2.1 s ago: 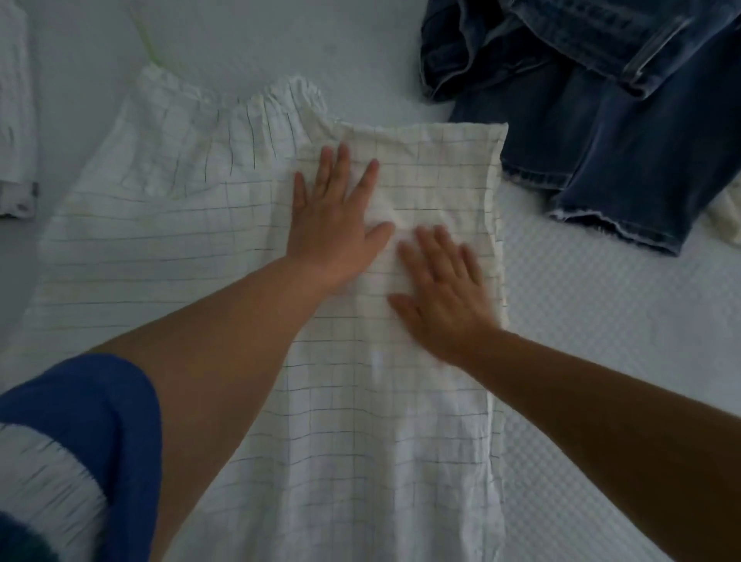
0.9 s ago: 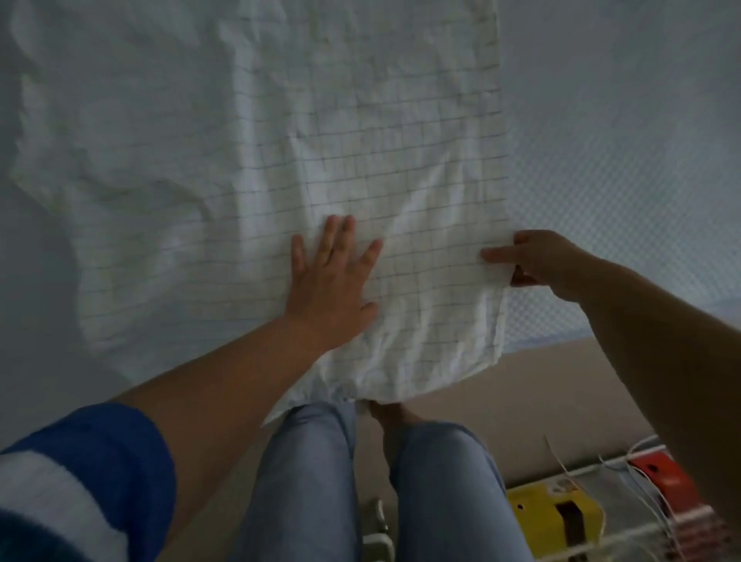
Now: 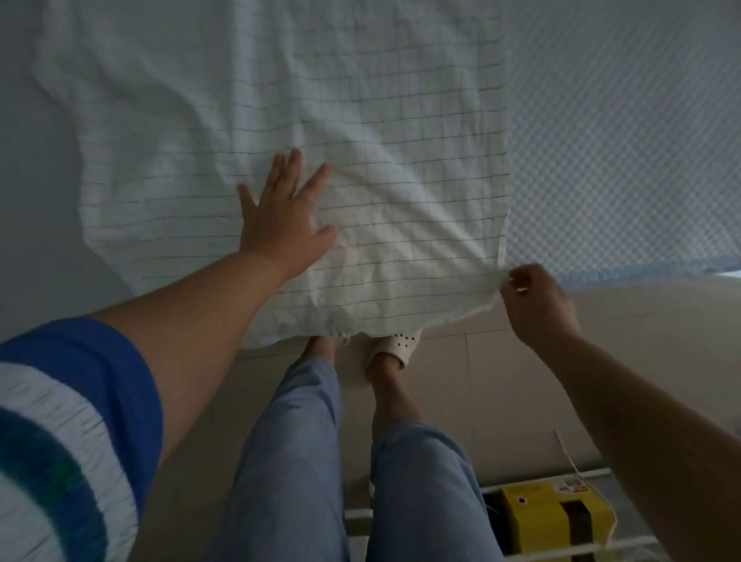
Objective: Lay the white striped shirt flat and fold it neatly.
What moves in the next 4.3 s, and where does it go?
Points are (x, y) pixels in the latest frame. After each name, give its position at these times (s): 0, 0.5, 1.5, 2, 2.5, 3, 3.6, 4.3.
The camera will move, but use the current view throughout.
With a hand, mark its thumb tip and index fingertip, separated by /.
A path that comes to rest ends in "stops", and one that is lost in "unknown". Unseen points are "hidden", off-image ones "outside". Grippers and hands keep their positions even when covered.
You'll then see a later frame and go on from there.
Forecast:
white striped shirt: (289, 116) (254, 63) (157, 49) (136, 75) (98, 7) (188, 77) (224, 70) (240, 54)
left hand: (338, 224)/(323, 159) (153, 156)/(126, 115) (64, 142)/(41, 146) (35, 159)/(55, 176) (19, 186)/(2, 155) (79, 81)/(50, 28) outside outside
right hand: (500, 283)/(504, 276) (271, 172)/(279, 131) outside (9, 34)/outside (13, 92)/outside (125, 5)/outside outside outside

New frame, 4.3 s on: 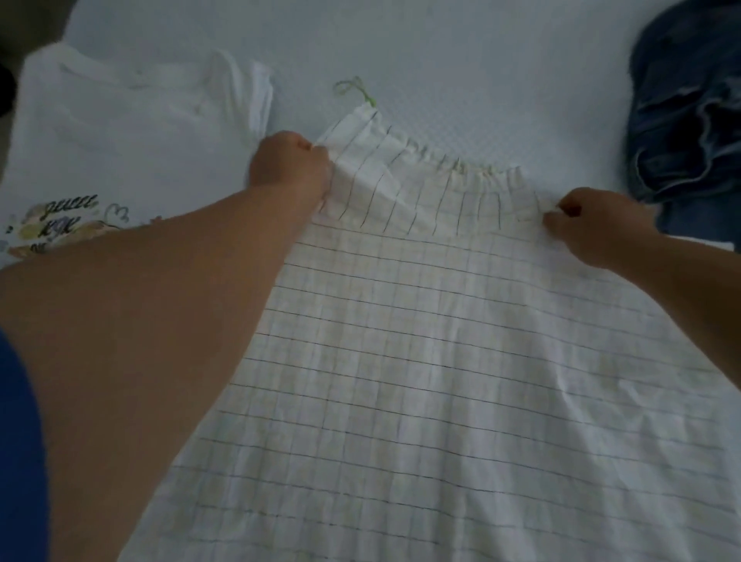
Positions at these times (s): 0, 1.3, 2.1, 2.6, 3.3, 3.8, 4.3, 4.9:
white striped shirt: (440, 429) outside outside outside outside outside outside outside
left hand: (318, 153)/(321, 165) (267, 440)/(259, 442) (253, 427)/(229, 418) unknown
right hand: (544, 205)/(555, 214) (639, 529)/(654, 525) (699, 481)/(715, 517) unknown

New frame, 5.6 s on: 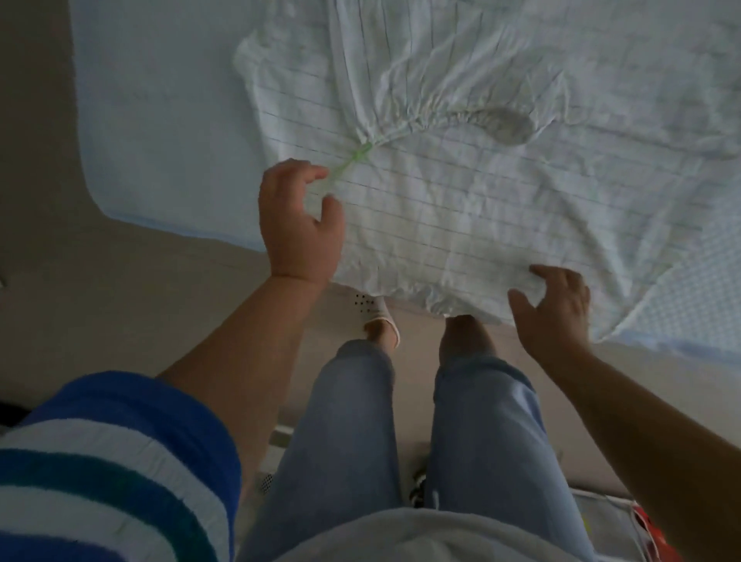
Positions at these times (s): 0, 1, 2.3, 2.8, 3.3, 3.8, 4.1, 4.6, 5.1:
white striped shirt: (486, 133) (467, 163) (534, 53) (521, 38) (464, 31) (442, 44) (432, 40) (426, 46) (429, 28)
left hand: (323, 200)/(321, 176) (320, 275)/(321, 268) outside/(387, 29) outside outside (274, 66)/(276, 48) (290, 100)/(283, 94) (282, 117)/(270, 126) (277, 98)/(273, 102)
right hand: (510, 291)/(529, 267) (558, 318)/(547, 309) (679, 40)/(679, 46) (552, 8)/outside (482, 10)/outside outside outside outside outside

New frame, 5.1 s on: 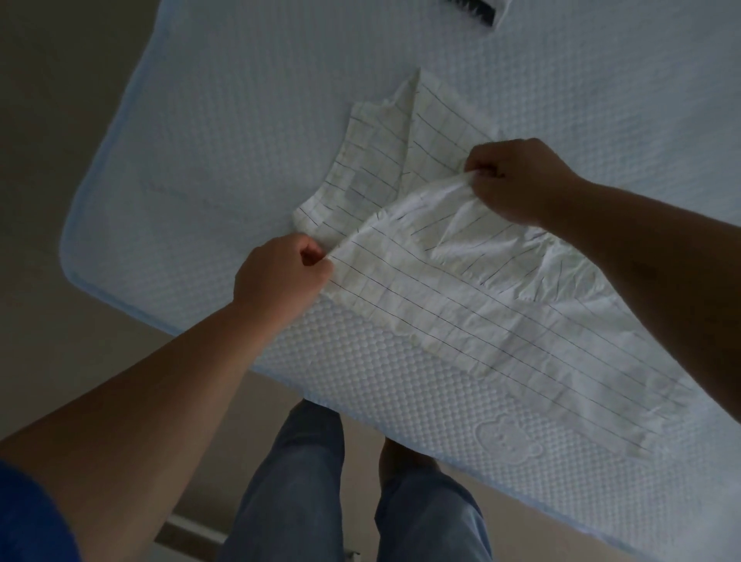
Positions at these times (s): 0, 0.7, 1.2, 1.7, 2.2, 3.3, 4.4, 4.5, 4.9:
white striped shirt: (492, 267) (485, 294) (543, 278) (555, 297) (526, 275) (485, 226) (442, 220) (443, 223) (424, 210)
left hand: (330, 256)/(324, 256) (450, 274)/(465, 226) (517, 310)/(539, 253) (539, 314)/(549, 265) (584, 336)/(608, 284) (385, 139)/(424, 196) (369, 206)/(344, 151) (409, 238)/(404, 177) (432, 229)/(429, 161)
right hand: (482, 172)/(470, 186) (469, 212)/(491, 165) (579, 320)/(612, 281) (677, 384)/(719, 365) (670, 371)/(698, 367) (394, 167)/(420, 150) (437, 291)/(490, 243) (443, 281)/(492, 231) (491, 205)/(540, 162)

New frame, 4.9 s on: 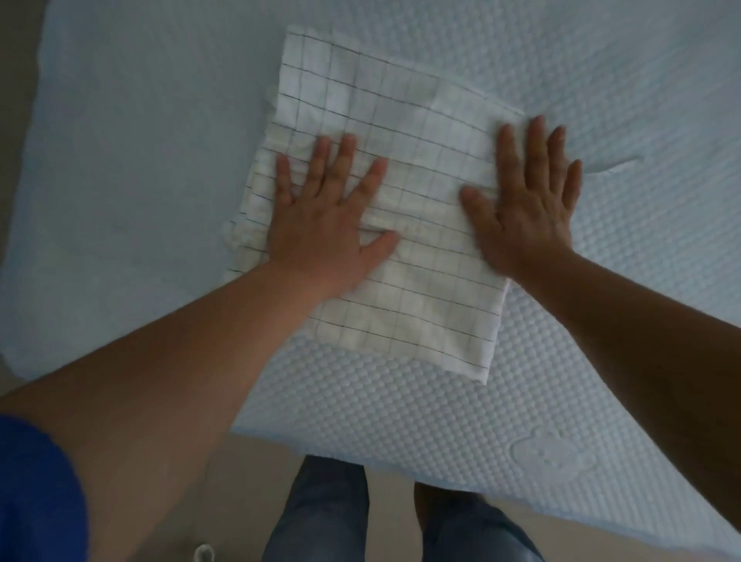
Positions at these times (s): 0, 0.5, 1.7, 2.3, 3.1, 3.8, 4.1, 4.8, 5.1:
white striped shirt: (388, 209) (394, 202) (351, 174) (501, 217) (598, 181) (586, 223) (586, 224) (574, 239) (568, 235)
left hand: (399, 228)/(378, 150) (358, 215)/(342, 146) (123, 217)/(209, 228) (344, 162)/(376, 184) (497, 161)/(472, 187) (458, 269)/(442, 272) (461, 299)/(453, 293) (451, 342)/(437, 350) (425, 342)/(414, 339)
right hand: (464, 185)/(511, 121) (421, 328)/(444, 256) (331, 257)/(292, 241) (660, 151)/(589, 155) (700, 202)/(688, 212) (641, 314)/(637, 307) (642, 318)/(637, 313) (636, 322)/(634, 312) (640, 323)/(640, 314)

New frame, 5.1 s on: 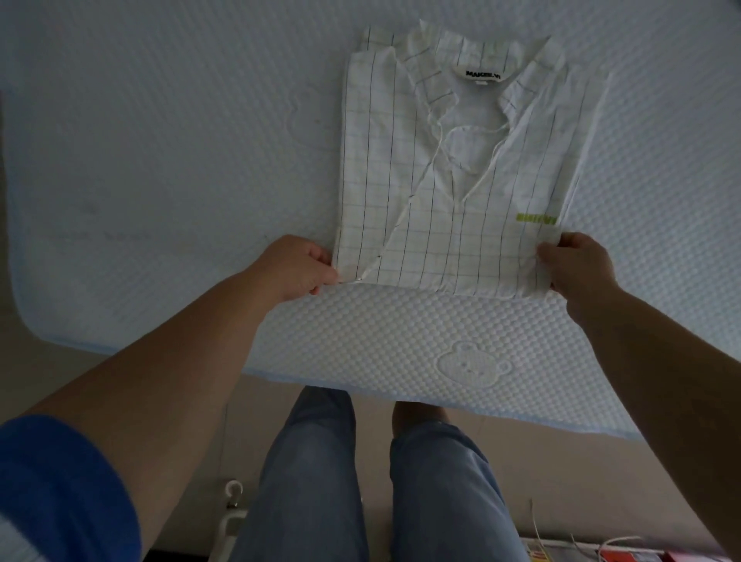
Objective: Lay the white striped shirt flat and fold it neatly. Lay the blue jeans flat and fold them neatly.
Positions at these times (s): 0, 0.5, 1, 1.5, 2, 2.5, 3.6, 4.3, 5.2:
white striped shirt: (460, 174) (460, 167) (456, 164) (460, 170) (463, 165) (469, 175) outside outside outside
left hand: (346, 278)/(339, 278) (374, 140)/(374, 134) (379, 97)/(383, 89) (341, 179)/(310, 158) (389, 230)/(399, 255) (377, 164)/(354, 157) outside outside (572, 108)/(564, 85)
right hand: (536, 246)/(537, 238) (459, 196)/(480, 159) (463, 214)/(495, 172) (378, 225)/(398, 246) (422, 175)/(416, 191) (500, 207)/(498, 209) outside outside (698, 122)/(729, 103)

